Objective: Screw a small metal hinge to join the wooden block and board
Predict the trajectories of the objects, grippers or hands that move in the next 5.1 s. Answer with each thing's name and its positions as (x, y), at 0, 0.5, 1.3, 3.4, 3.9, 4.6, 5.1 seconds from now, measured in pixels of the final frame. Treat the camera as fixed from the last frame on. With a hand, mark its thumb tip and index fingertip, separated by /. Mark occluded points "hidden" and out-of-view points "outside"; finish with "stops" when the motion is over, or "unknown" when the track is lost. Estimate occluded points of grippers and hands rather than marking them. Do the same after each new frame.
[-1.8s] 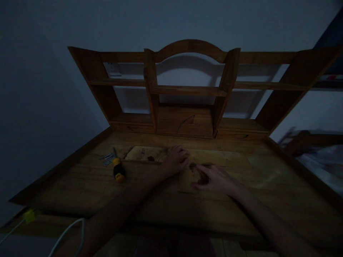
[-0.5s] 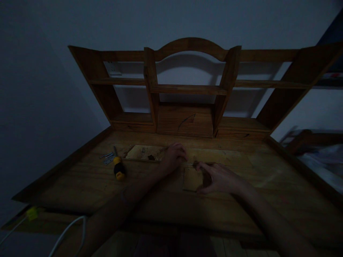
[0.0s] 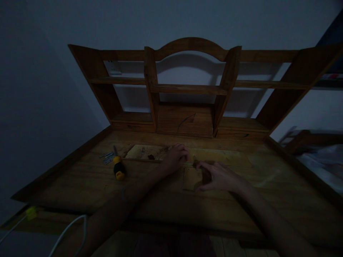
small metal hinge: (109, 155) (109, 155) (109, 155) (103, 150) (139, 152) (197, 153) (197, 154)
left hand: (184, 156)/(188, 161) (184, 156)/(188, 161) (184, 156)/(188, 161) (107, 148)/(102, 151) (142, 150)/(139, 148) (199, 153)/(195, 152) (195, 153)/(193, 153)
right hand: (197, 192)/(197, 170) (196, 192)/(197, 171) (196, 192)/(196, 171) (204, 161)/(203, 163) (205, 159)/(203, 160) (200, 153)/(198, 156) (202, 154)/(200, 155)

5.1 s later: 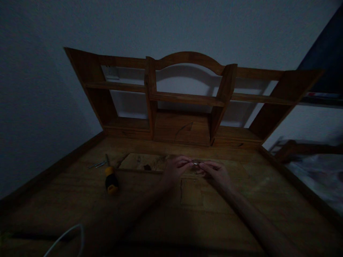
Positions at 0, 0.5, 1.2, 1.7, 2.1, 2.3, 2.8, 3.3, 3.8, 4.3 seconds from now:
left hand: (194, 164)/(192, 164) (195, 166)/(190, 165) (195, 166)/(190, 165) (195, 166)/(191, 166) (196, 168)/(194, 167) (198, 170)/(195, 168) (197, 172)/(194, 164) (195, 169)/(195, 169) (197, 169)/(194, 169) (195, 165)/(190, 166)
right hand: (200, 165)/(198, 165) (199, 168)/(199, 162) (198, 168)/(198, 162) (200, 167)/(199, 159) (201, 165)/(199, 161) (204, 163)/(203, 157) (202, 164)/(200, 159) (200, 169)/(199, 167) stops

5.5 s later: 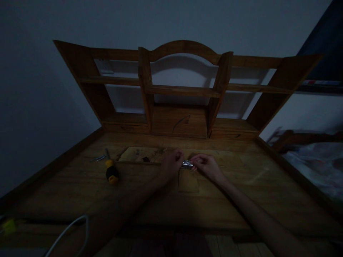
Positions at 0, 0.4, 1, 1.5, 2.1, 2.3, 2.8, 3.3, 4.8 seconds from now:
left hand: (182, 155)/(183, 157) (183, 156)/(183, 158) (185, 159)/(184, 160) (184, 158)/(183, 159) (181, 154)/(182, 157) (181, 155)/(182, 157) (181, 157)/(183, 156) (180, 155)/(184, 158) (116, 129)/(114, 128)

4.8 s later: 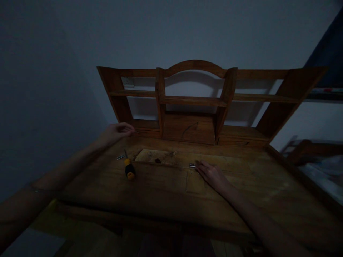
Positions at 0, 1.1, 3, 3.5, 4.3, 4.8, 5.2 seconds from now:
yellow and black screwdriver: (129, 167) (129, 167) (129, 167) (127, 160) (229, 100) (203, 128) (204, 130)
small screw: (135, 132) (193, 161) (193, 162) hidden hidden hidden (192, 163)
left hand: (136, 133)/(134, 132) (194, 162)/(194, 161) (193, 168)/(193, 162) (195, 169)/(196, 162) (195, 167)/(194, 164) (193, 165)/(191, 164) (194, 165)/(191, 164)
right hand: (198, 168)/(195, 166) (199, 170)/(197, 170) (199, 163)/(195, 156) (120, 180)/(124, 168) (218, 92)/(223, 98) (196, 126)/(207, 127) (196, 126)/(207, 128)

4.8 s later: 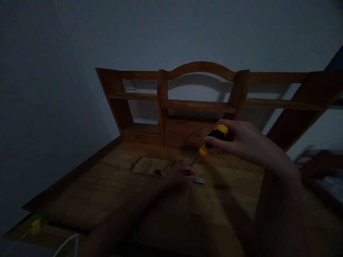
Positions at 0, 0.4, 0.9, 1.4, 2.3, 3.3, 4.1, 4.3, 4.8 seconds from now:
right hand: (205, 138)/(217, 139) (203, 138)/(216, 139) (198, 140)/(210, 141) (201, 139)/(213, 141) (199, 140)/(212, 141) stops

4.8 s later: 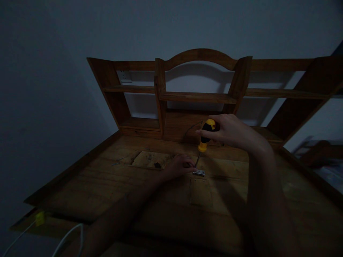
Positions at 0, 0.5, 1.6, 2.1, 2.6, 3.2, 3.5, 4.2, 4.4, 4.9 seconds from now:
yellow and black screwdriver: (206, 135) (201, 136) (201, 136) (200, 136) (199, 136) (200, 136) (200, 136) (201, 138) stops
left hand: (198, 170)/(194, 169) (198, 177)/(196, 170) (199, 175)/(197, 170) (199, 175)/(198, 170) (199, 176)/(200, 168) (199, 176)/(200, 168) (199, 175)/(199, 168) (198, 170)/(195, 168) stops
right hand: (197, 132)/(211, 133) (195, 132)/(197, 129) (194, 129)/(196, 127) (193, 131)/(193, 126) (193, 130)/(192, 127) (196, 132)/(190, 126) (195, 132)/(191, 127) (200, 119)/(203, 135) (195, 118)/(200, 133) (199, 129)/(194, 123)

